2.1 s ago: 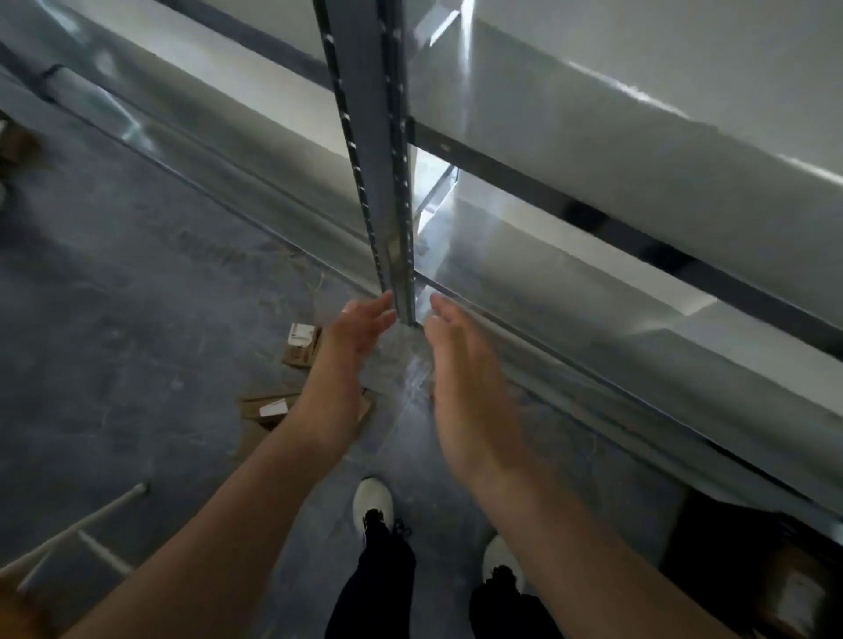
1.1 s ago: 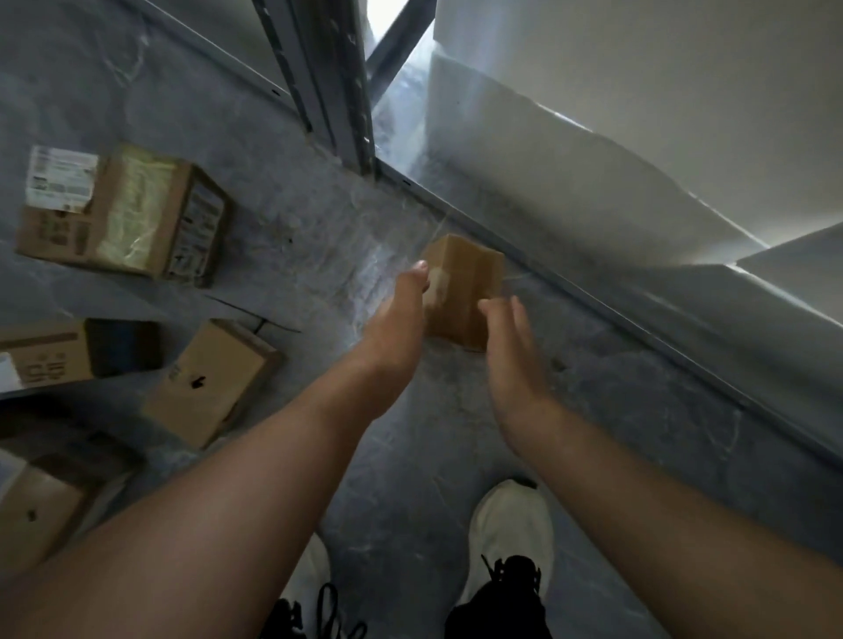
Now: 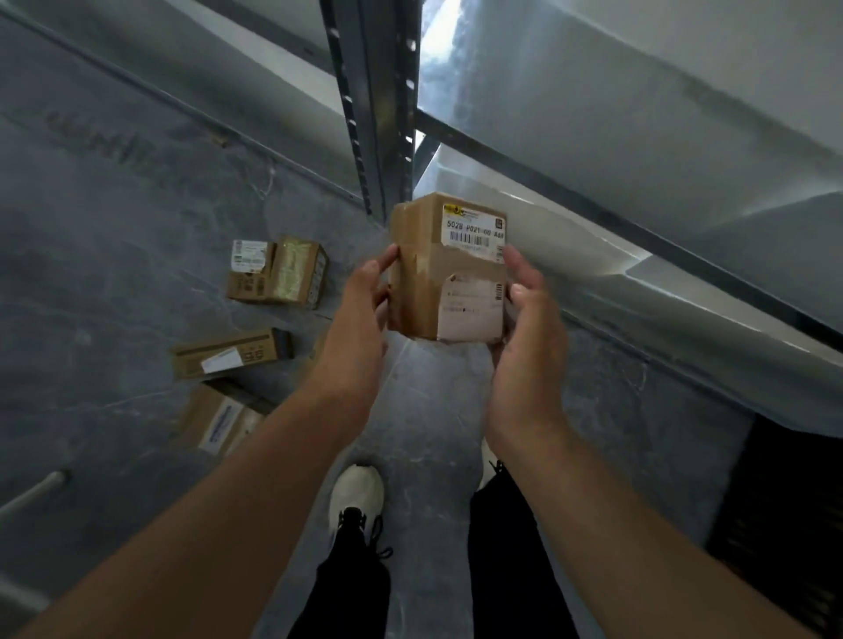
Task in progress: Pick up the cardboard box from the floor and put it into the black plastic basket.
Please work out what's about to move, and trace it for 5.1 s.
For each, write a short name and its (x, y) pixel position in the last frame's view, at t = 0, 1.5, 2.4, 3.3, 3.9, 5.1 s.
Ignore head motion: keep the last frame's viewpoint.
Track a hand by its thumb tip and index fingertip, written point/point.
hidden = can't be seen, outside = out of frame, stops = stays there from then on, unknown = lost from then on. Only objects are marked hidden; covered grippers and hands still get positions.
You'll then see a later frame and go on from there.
small cardboard box with yellow-marked torn label: (448, 269) hidden hidden outside outside outside

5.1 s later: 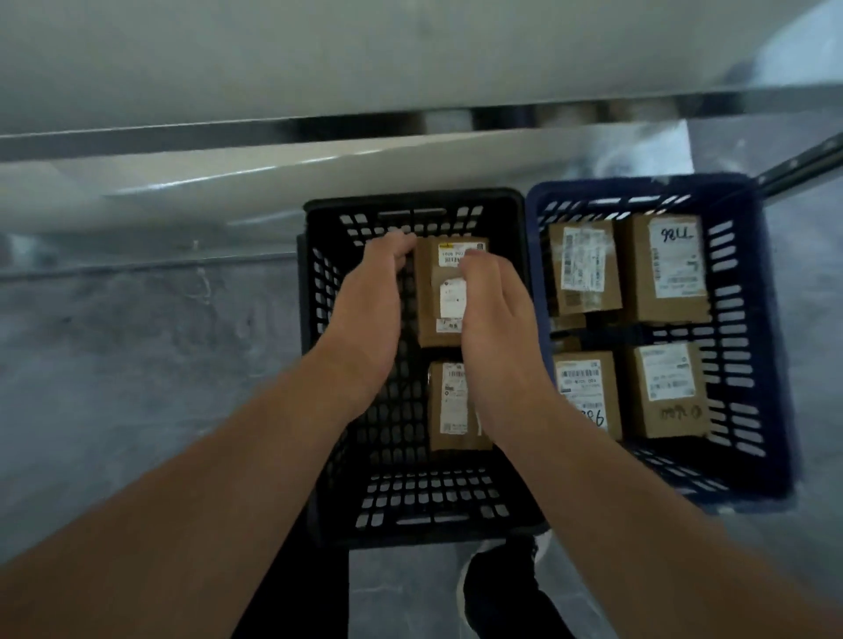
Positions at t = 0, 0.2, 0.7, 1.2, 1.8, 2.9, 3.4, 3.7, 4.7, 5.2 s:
left hand: (398, 240)/(442, 254) (289, 239)/(378, 265) unknown
right hand: (468, 260)/(443, 260) (432, 265)/(425, 207) unknown

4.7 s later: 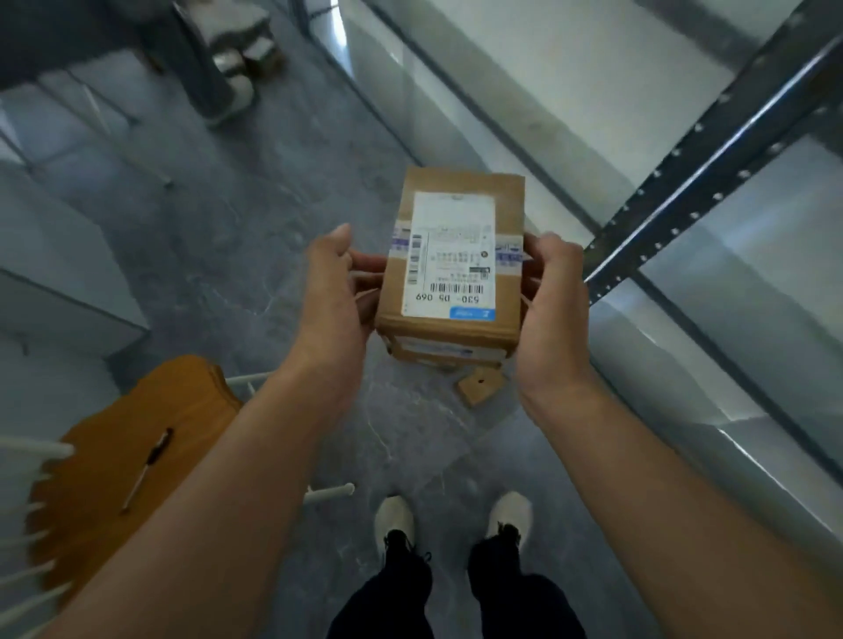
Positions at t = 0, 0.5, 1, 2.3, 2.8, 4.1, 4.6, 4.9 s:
cardboard box with white-purple tape and blue-cornered label: (453, 264) hidden hidden hidden outside outside outside outside

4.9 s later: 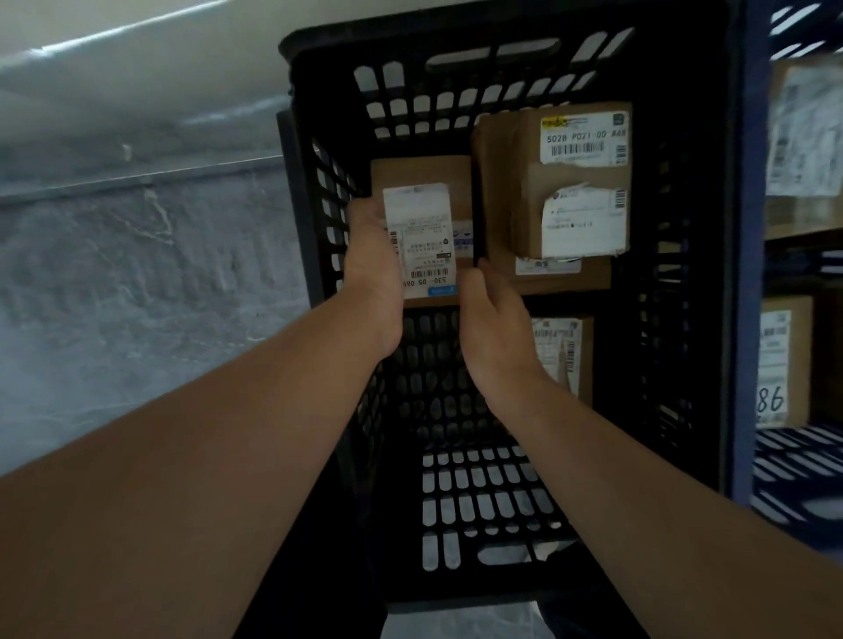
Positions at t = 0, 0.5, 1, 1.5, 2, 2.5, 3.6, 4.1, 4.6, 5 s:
cardboard box with white-purple tape and blue-cornered label: (423, 231) (412, 265) (412, 265) (412, 265) hidden hidden hidden hidden hidden hidden
left hand: (377, 196)/(430, 215) (321, 162)/(440, 224) unknown
right hand: (462, 265)/(452, 259) (468, 207)/(400, 285) unknown

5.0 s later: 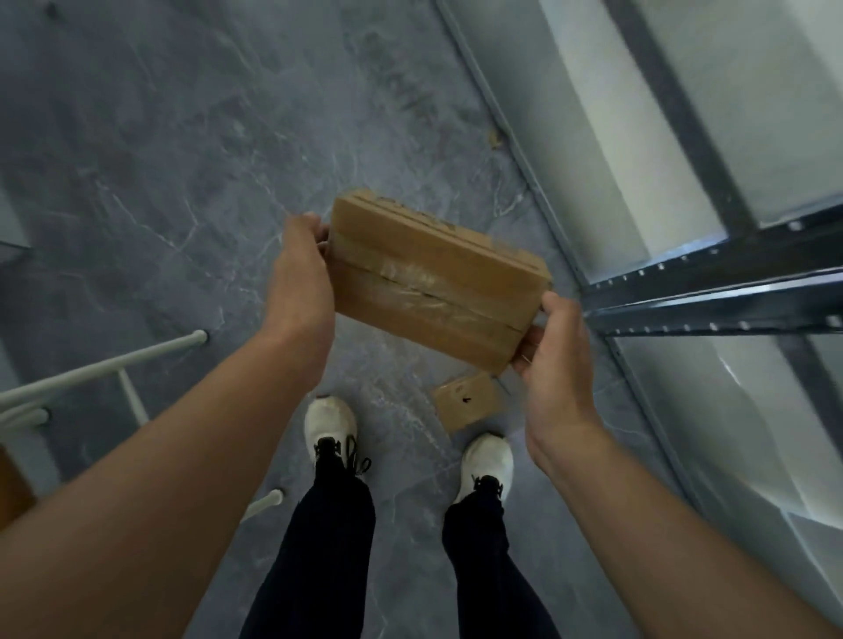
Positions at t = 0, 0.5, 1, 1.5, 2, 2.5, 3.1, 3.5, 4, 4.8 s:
flat cardboard box with blue tape: (435, 281) hidden hidden hidden hidden hidden hidden hidden outside outside

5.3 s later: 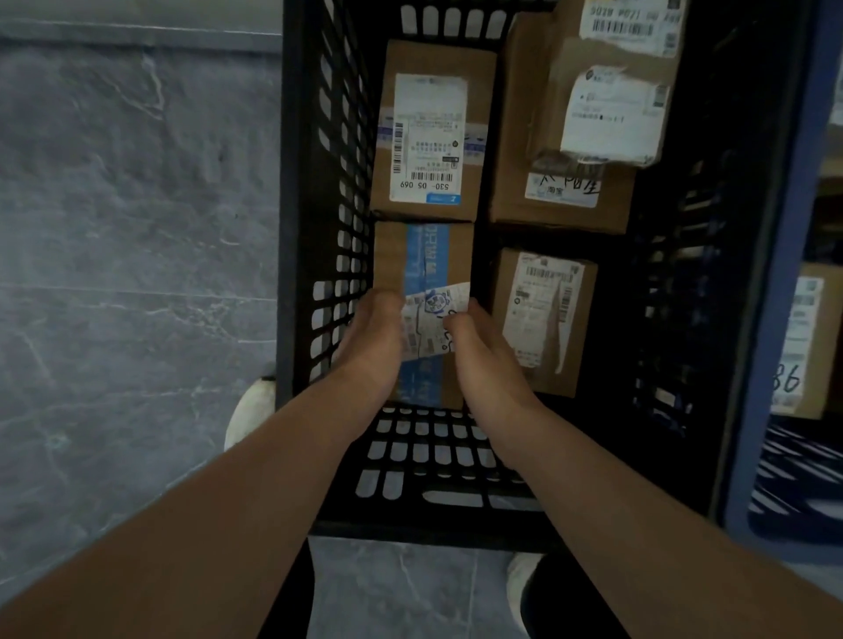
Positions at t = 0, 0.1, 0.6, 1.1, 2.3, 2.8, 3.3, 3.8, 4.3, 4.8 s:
left hand: (405, 291)/(421, 312) (395, 289)/(417, 308) (408, 291)/(450, 317) unknown
right hand: (454, 314)/(449, 290) (454, 310)/(446, 291) (460, 313)/(427, 319) unknown

